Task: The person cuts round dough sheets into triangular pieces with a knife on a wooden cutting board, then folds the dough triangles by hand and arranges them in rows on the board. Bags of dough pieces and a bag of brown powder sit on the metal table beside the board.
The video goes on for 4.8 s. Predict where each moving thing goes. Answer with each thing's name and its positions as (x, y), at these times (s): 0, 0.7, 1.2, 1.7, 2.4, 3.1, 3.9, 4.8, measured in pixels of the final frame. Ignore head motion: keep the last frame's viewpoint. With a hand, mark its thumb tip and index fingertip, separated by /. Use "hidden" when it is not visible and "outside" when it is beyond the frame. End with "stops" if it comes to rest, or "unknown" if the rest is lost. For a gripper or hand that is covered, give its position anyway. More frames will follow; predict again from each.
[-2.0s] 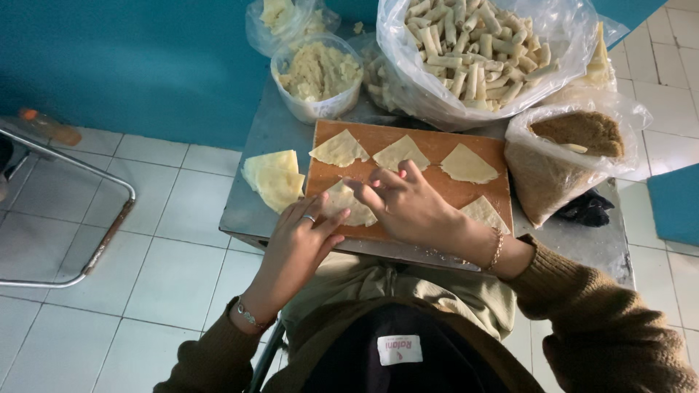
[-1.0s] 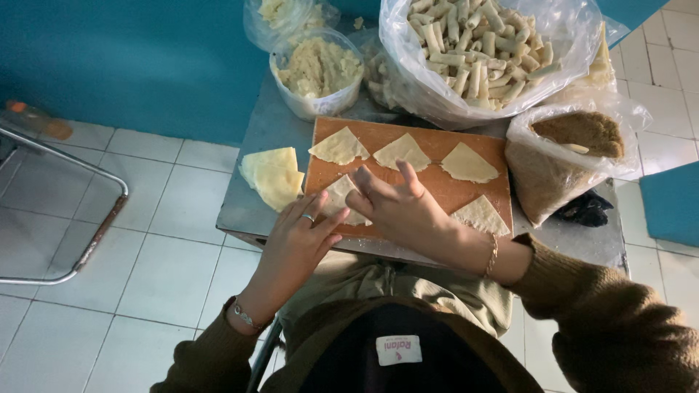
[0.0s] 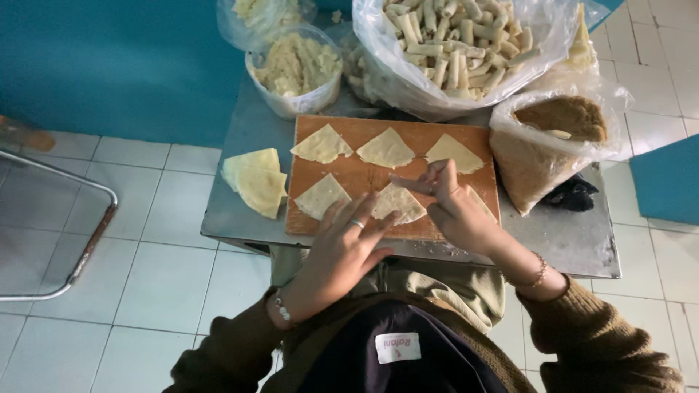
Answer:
left hand: (387, 251)/(392, 213) (393, 251)/(403, 213) (393, 253)/(400, 217) (426, 254)/(433, 215) (453, 255)/(462, 220) (454, 256)/(461, 223) (439, 203)/(442, 183) (439, 199)/(445, 175)
right hand: (434, 205)/(431, 183) (428, 219)/(406, 195) (418, 221)/(395, 198) (501, 202)/(506, 184) (492, 227)/(472, 194) (487, 224)/(477, 206) (455, 172)/(447, 131) (462, 176)/(452, 154)

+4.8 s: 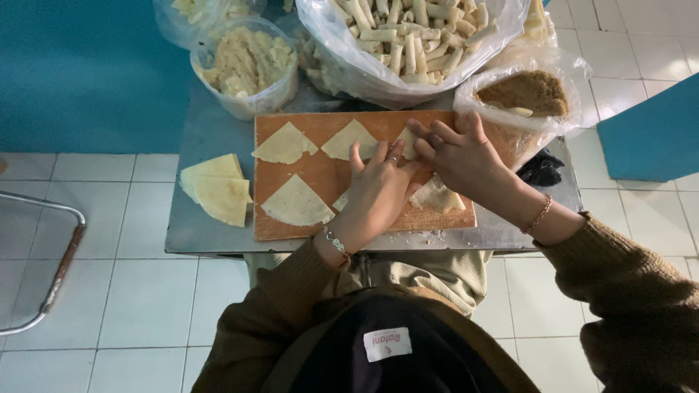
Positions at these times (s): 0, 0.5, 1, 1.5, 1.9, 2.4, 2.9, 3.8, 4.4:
left hand: (416, 185)/(419, 161) (377, 183)/(372, 157) (368, 182)/(368, 156) (370, 183)/(369, 157) (373, 180)/(372, 159) (373, 177)/(373, 156) (378, 184)/(374, 159) (346, 188)/(335, 164) (319, 178)/(312, 156)
right hand: (436, 159)/(424, 139) (392, 141)/(381, 115) (401, 145)/(381, 125) (382, 154)/(370, 131) (384, 154)/(372, 133) (391, 140)/(375, 117) (383, 147)/(371, 123) (281, 79)/(270, 62) (305, 92)/(304, 78)

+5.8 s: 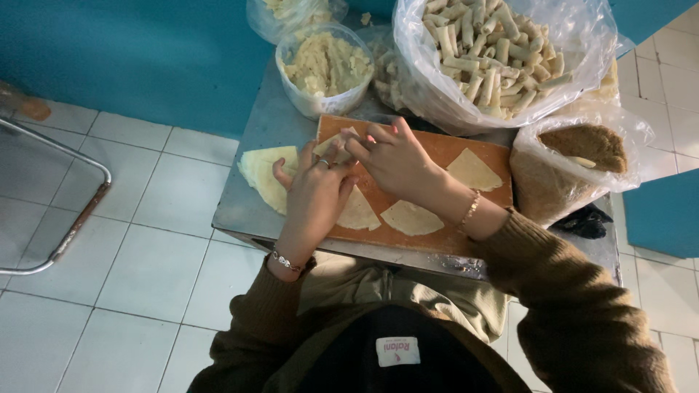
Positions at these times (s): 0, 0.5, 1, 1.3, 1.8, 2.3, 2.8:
left hand: (355, 179)/(355, 163) (355, 177)/(358, 159) (355, 181)/(352, 164) (353, 183)/(350, 166) (343, 182)/(344, 169) (337, 180)/(339, 167) (330, 179)/(333, 168)
right hand: (371, 159)/(351, 132) (381, 150)/(365, 124) (367, 137)/(357, 118) (368, 163)/(351, 139) (377, 164)/(363, 141) (373, 161)/(363, 127) (363, 173)/(338, 146)

